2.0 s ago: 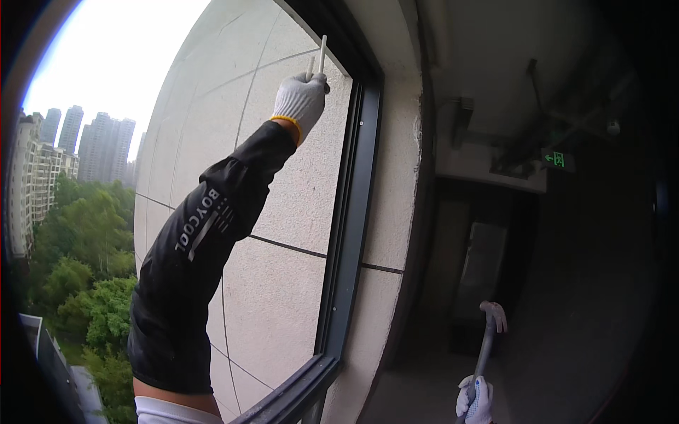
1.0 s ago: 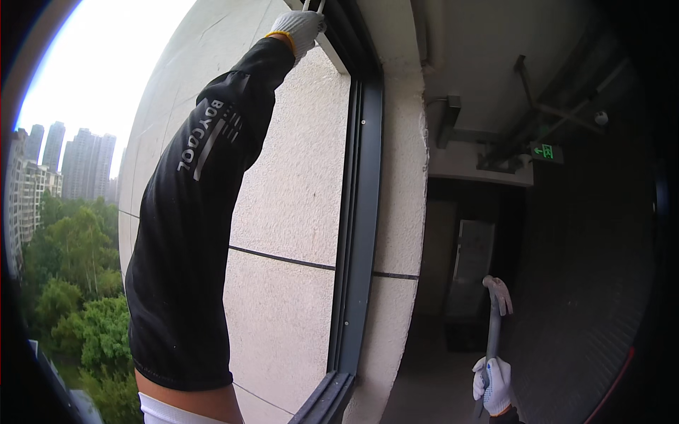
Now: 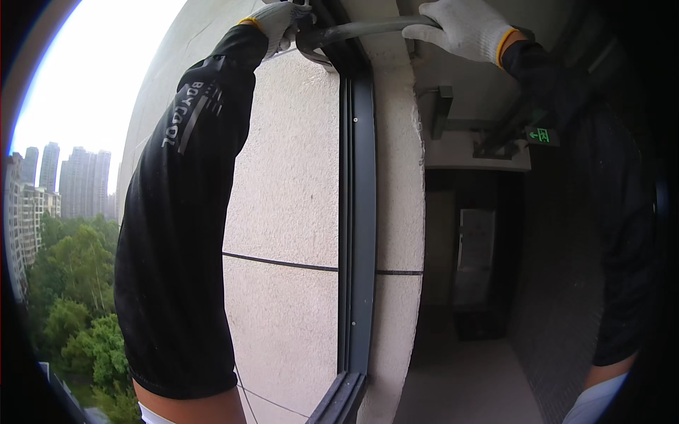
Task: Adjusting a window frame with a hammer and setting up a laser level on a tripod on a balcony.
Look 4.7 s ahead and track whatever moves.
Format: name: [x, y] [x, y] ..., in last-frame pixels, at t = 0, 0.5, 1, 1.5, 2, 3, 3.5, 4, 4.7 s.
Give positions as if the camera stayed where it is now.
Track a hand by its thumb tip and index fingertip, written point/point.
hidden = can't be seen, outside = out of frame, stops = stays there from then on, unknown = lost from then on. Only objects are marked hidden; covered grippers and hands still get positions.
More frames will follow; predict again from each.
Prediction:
claw hammer with grey handle: [361, 29] [362, 31] [339, 14] [367, 6] [358, 24] [366, 1] [357, 17] [509, 206] hidden
left hand: [305, 7]/[311, 21] [303, 4]/[309, 16] [260, 30]/[272, 33] [456, 420]/[439, 417] [457, 418]/[437, 419] outside outside [445, 414]/[437, 412] unknown
right hand: [410, 34]/[445, 26] [404, 26]/[436, 19] [404, 17]/[437, 10] [398, 15]/[429, 7] [400, 14]/[422, 1] [398, 10]/[425, 0] [398, 14]/[425, 2] [521, 207]/[531, 199] outside

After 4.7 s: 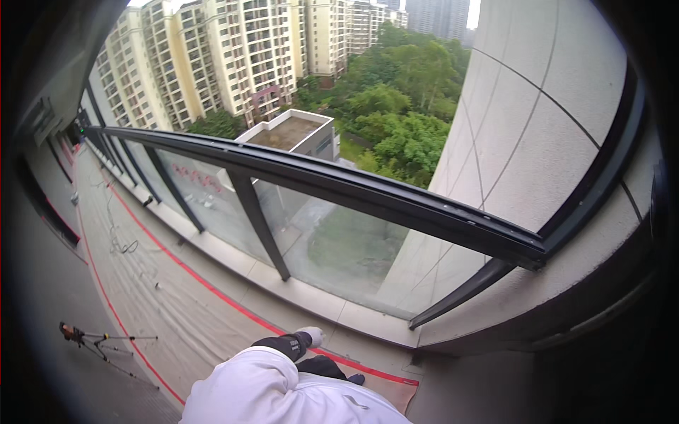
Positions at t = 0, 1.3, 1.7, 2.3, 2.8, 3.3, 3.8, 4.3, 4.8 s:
claw hammer with grey handle: hidden [261, 332] [173, 269] [160, 243] [140, 229] [107, 222] [110, 213] [92, 199] [103, 201]
orange and black laser level on tripod: [74, 334] [74, 334] [74, 334] [74, 347] [51, 306] [49, 233] [48, 206] [52, 197] [54, 187]
left hand: [321, 337]/[316, 338] [168, 374]/[172, 375] [150, 377]/[154, 379] [95, 363]/[100, 370] [72, 330]/[74, 337] [59, 258]/[58, 259] [54, 226]/[54, 227] [58, 213]/[57, 213] [58, 202]/[58, 203]
right hand: [408, 421]/[409, 423] [269, 343]/[276, 340] [178, 272]/[179, 271] [162, 244]/[161, 243] [142, 231]/[143, 229] [107, 223]/[108, 223] [110, 216]/[110, 216] [92, 201]/[92, 202] [101, 204]/[101, 204]

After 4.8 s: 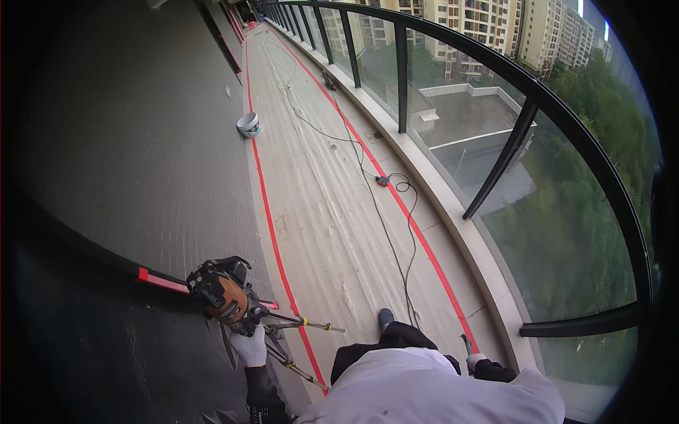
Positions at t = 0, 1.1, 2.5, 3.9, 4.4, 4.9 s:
claw hammer with grey handle: [468, 348] [421, 220] [378, 31] [367, 33] [366, 52] [364, 51]
orange and black laser level on tripod: [229, 299] [283, 62] [348, 27] [351, 29] [354, 40] [356, 43]
left hand: [258, 324]/[252, 324] [287, 87]/[285, 82] [351, 53]/[356, 53] [355, 55]/[359, 57] [357, 67]/[362, 68] [362, 74]/[364, 77]
right hand: [465, 366]/[468, 370] [417, 228]/[416, 231] [365, 41]/[368, 42] [359, 39]/[361, 42] [356, 54]/[360, 58] [355, 54]/[356, 56]

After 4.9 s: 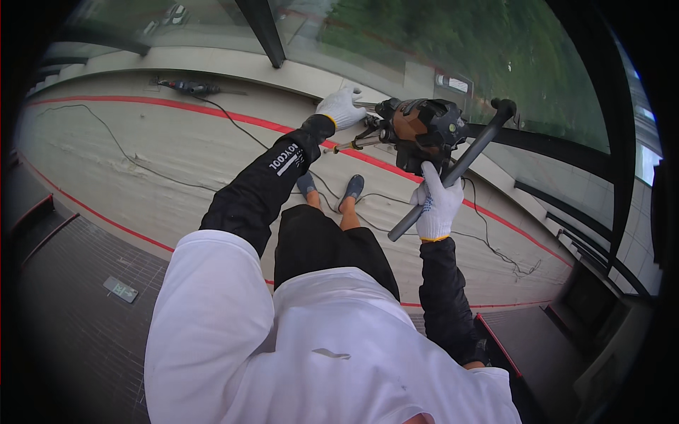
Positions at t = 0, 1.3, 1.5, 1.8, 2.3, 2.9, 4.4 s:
claw hammer with grey handle: [469, 157] [484, 144] [428, 183] [372, 187] [376, 197] [387, 217] [371, 196]
orange and black laser level on tripod: [417, 127] [416, 126] [408, 122] [410, 112] [406, 112] [403, 143] [390, 141]
left hand: [361, 109]/[353, 99] [374, 115]/[372, 127] [360, 113]/[358, 122] [363, 108]/[364, 117] [369, 113]/[368, 125] [364, 128]/[358, 139] [275, 286]/[278, 287]
right hand: [423, 162]/[430, 169] [450, 180]/[449, 177] [411, 178]/[411, 181] [377, 155]/[375, 152] [391, 156]/[385, 151] [398, 183]/[391, 178] [382, 152]/[377, 152]

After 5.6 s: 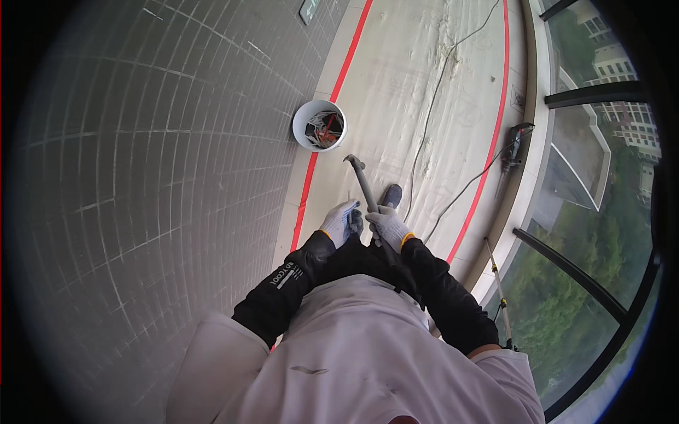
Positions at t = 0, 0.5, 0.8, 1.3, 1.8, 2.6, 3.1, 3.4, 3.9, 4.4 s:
claw hammer with grey handle: [367, 193] [312, 158] [309, 151] [306, 140] [307, 141] [482, 180] [532, 190] [533, 175] stops
left hand: [355, 201]/[359, 204] [313, 152]/[314, 158] [316, 148]/[314, 155] [302, 146]/[298, 143] [303, 151]/[296, 152] [468, 174]/[465, 181] [525, 154]/[523, 158] [530, 145]/[528, 149] [534, 147]/[530, 150] [478, 109]/[473, 112]
right hand: [369, 216]/[369, 217] [345, 180]/[344, 182] [360, 202]/[360, 206] [351, 204]/[352, 208] [352, 198]/[351, 204] [473, 182]/[465, 187] [521, 197]/[520, 202] [526, 182]/[524, 184] [527, 180]/[529, 181] [496, 207]/[494, 212]

